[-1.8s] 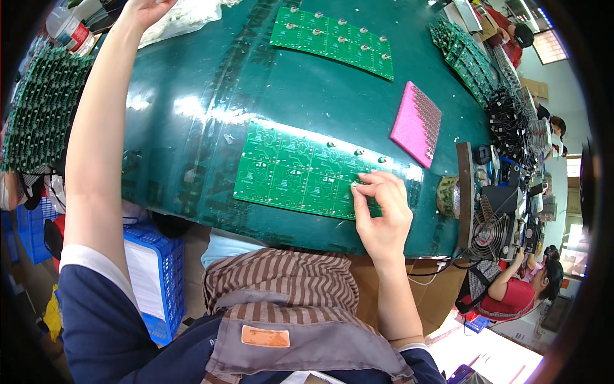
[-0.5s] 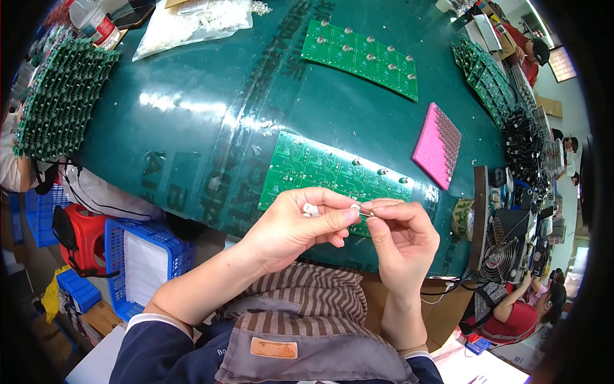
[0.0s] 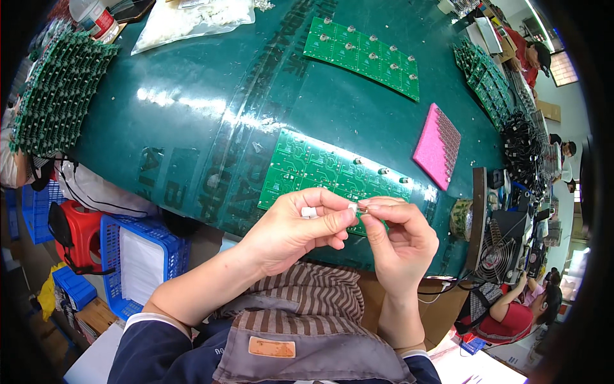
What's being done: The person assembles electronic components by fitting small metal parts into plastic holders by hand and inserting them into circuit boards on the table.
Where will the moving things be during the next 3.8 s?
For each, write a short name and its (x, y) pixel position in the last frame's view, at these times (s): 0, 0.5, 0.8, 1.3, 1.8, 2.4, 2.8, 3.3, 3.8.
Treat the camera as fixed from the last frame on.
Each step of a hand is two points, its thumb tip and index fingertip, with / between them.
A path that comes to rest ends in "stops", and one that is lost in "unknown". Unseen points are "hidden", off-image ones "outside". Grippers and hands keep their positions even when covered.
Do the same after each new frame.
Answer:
handful of white plastic holders: (309, 211) (309, 230) (306, 230) (301, 234) (303, 230) (300, 222) (296, 211) (290, 213) (281, 208)
small metal component with holder: (362, 210) (344, 162) (334, 147) (332, 147) stops
small metal component with holder: hidden hidden hidden hidden hidden hidden (376, 181) (337, 209) (320, 200)
left hand: (344, 209)/(351, 209) (328, 195)/(344, 201) (312, 197)/(334, 199) (310, 195)/(327, 209) (308, 200)/(329, 201) (323, 215)/(337, 214) (322, 207)/(330, 201) (317, 208)/(324, 202) (310, 202)/(315, 191)
right hand: (364, 219)/(372, 211) (354, 168)/(353, 161) (344, 144)/(342, 139) (344, 144)/(342, 141) (342, 153)/(345, 147) (444, 137)/(447, 137) (382, 184)/(388, 180) (344, 216)/(349, 212) (330, 205)/(329, 196)

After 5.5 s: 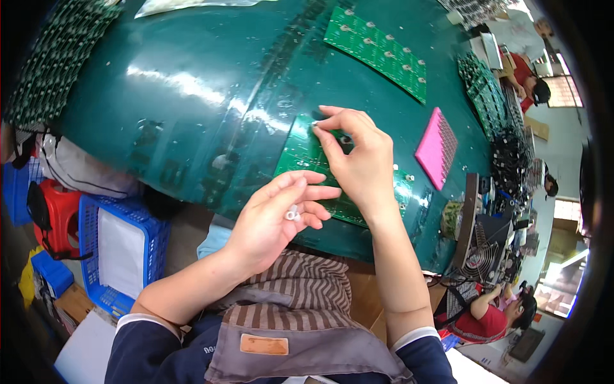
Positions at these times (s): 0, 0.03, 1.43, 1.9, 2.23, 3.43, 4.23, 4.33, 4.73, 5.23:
handful of white plastic holders: (293, 213) (292, 213) (322, 220) (323, 247) (321, 249) hidden (324, 222) stops
small metal component with holder: hidden hidden (376, 218) (369, 191) (366, 187) stops
small metal component with holder: hidden hidden hidden hidden hidden hidden hidden (392, 218) (372, 230) (368, 230)
left hand: (299, 176)/(322, 177) (299, 177)/(321, 178) (356, 220)/(360, 204) (341, 222)/(351, 214) (336, 222)/(349, 218) (340, 224)/(350, 226) (346, 224)/(352, 216) stops
right hand: (324, 131)/(330, 129) (330, 132)/(336, 129) (370, 225)/(378, 217) (373, 194)/(376, 190) (372, 187)/(375, 183) (372, 193)/(379, 191) (425, 180)/(429, 179) (391, 217)/(398, 213) (366, 235)/(376, 229) (366, 235)/(375, 229)

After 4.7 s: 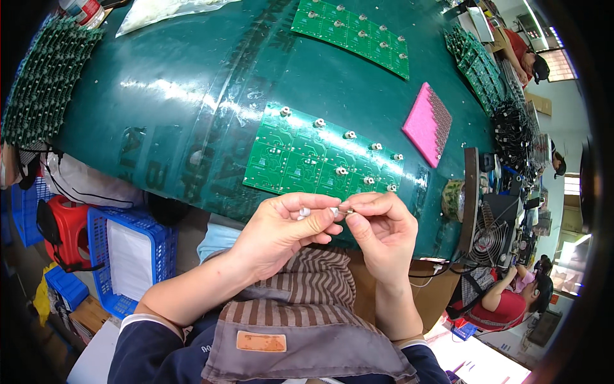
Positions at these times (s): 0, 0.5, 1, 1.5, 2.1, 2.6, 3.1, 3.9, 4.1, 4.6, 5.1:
handful of white plastic holders: (303, 213) (300, 211) (296, 232) (292, 239) (289, 229) (285, 220) (295, 218) (299, 217) (298, 219) (286, 219) hidden
small metal component with holder: (348, 211) (344, 212) (329, 194) (310, 156) (309, 158) (308, 160) (308, 160) (308, 160) (308, 160) (308, 160) hidden
small metal component with holder: hidden hidden hidden hidden hidden hidden hidden (360, 203) (343, 213) (322, 209) (280, 146)
left hand: (322, 211)/(334, 200) (323, 212)/(332, 199) (322, 208)/(332, 197) (307, 201)/(325, 205) (313, 209)/(325, 210) (306, 215)/(313, 210) (316, 216)/(326, 207) (323, 213)/(331, 202) (323, 216)/(330, 205) (316, 213)/(320, 193) (319, 224)/(322, 229)
right hand: (348, 218)/(357, 211) (347, 219)/(355, 211) (337, 201)/(338, 191) (319, 157)/(323, 154) (317, 163)/(322, 162) (389, 144)/(395, 139) (440, 132)/(444, 135) (367, 202)/(368, 193) (348, 219)/(351, 208) (331, 215)/(330, 207) (291, 146)/(290, 138)

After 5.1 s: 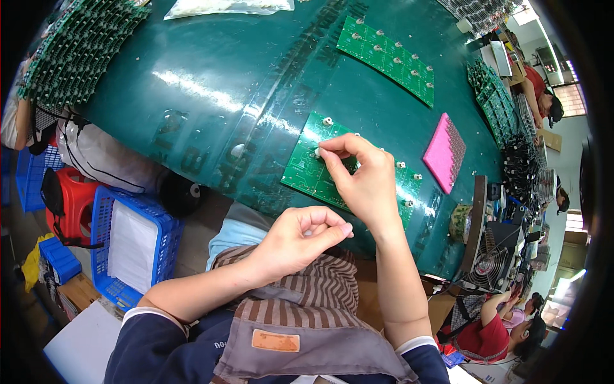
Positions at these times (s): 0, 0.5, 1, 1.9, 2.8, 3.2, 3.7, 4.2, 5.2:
green circuit board panel: (351, 175) (351, 175) (351, 175) (351, 172) (365, 108) (368, 99) (381, 73) stops
green circuit board panel: hidden hidden hidden hidden (487, 112) (489, 132) (450, 162) (348, 192) (352, 194)
small metal component with holder: hidden hidden hidden hidden (396, 119) (398, 111) (405, 87) (408, 88) (415, 86)
small metal component with holder: hidden hidden hidden hidden (367, 65) (370, 60) (379, 44) stops
small metal component with holder: (327, 122) (327, 122) (327, 122) (326, 121) (335, 55) (339, 48) (351, 32) (356, 33) (360, 31)
small metal component with holder: hidden hidden hidden (365, 181) (374, 106) (378, 97) (388, 73) (392, 74) (397, 73)
small metal component with holder: hidden hidden hidden (338, 168) (351, 92) (356, 83) (368, 60) (373, 60) (377, 59)
small metal component with holder: (318, 152) (315, 151) (314, 150) (314, 153) (330, 76) (334, 68) hidden hidden (354, 46)
left hand: (345, 228)/(345, 233) (348, 237)/(340, 239) (345, 239)/(337, 239) (339, 230)/(350, 209) (351, 134)/(363, 115) (356, 124)/(368, 108) (370, 91)/(378, 78) (374, 94)/(382, 82) (395, 162)/(398, 164)
right hand: (327, 153)/(327, 146) (326, 152)/(325, 146) (322, 151)/(323, 145) (369, 153)/(374, 144) (483, 120)/(497, 94) (502, 133)/(504, 121) (447, 196)/(452, 173) (295, 212)/(308, 184) (433, 154)/(434, 147)

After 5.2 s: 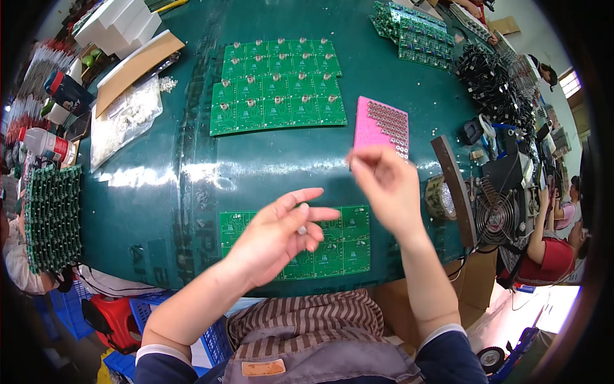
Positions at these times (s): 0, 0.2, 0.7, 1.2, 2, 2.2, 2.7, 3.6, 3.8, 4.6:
handful of white plastic holders: (302, 229) (306, 235) (315, 247) (312, 248) hidden hidden hidden hidden hidden hidden
handful of white plastic holders: hidden hidden hidden hidden hidden hidden hidden (113, 100) (107, 99) (262, 202)
small metal component with holder: (351, 160) (351, 226) (350, 237) (346, 237) (353, 230) (362, 218) (360, 208) (357, 209) stops
left hand: (309, 205)/(318, 201) (325, 225)/(337, 219) (333, 238)/(341, 226) (335, 239)/(341, 227) (146, 94)/(131, 107) (157, 99)/(141, 110) (151, 91)/(144, 109) (116, 79)/(113, 93) (113, 83)/(106, 94) (263, 169)/(282, 174)
right hand: (357, 164)/(356, 154) (354, 231)/(355, 220) (355, 243)/(356, 231) (354, 243)/(355, 232) (366, 230)/(366, 223) (375, 218)/(376, 211) (371, 205)/(370, 198) (369, 210)/(371, 207) (367, 214)/(369, 209) (405, 152)/(409, 152)

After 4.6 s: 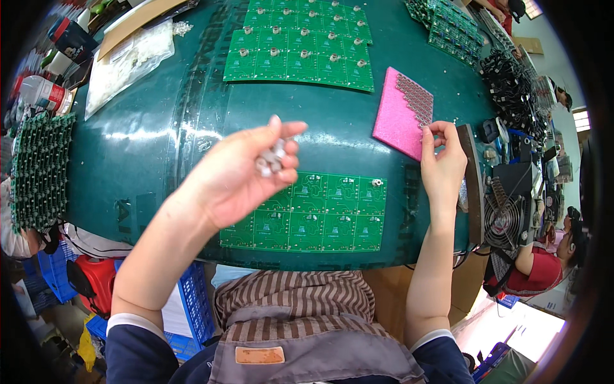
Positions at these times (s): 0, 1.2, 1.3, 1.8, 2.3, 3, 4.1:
handful of white plastic holders: (272, 158) (296, 220) (298, 225) hidden hidden hidden (286, 236)
small metal component with holder: hidden (338, 211) (336, 221) (351, 176) (346, 176) stops
left hand: (278, 120)/(299, 130) (331, 207)/(341, 194) (331, 215)/(339, 196) (309, 227)/(325, 225) (308, 219)/(329, 225) (306, 220)/(324, 225) (314, 230)/(325, 220)
right hand: (426, 131)/(430, 132) (345, 217)/(347, 202) (344, 222)/(345, 213) (361, 176)/(362, 171) (358, 177)/(358, 172) (382, 173)/(387, 168) (352, 229)/(357, 220)

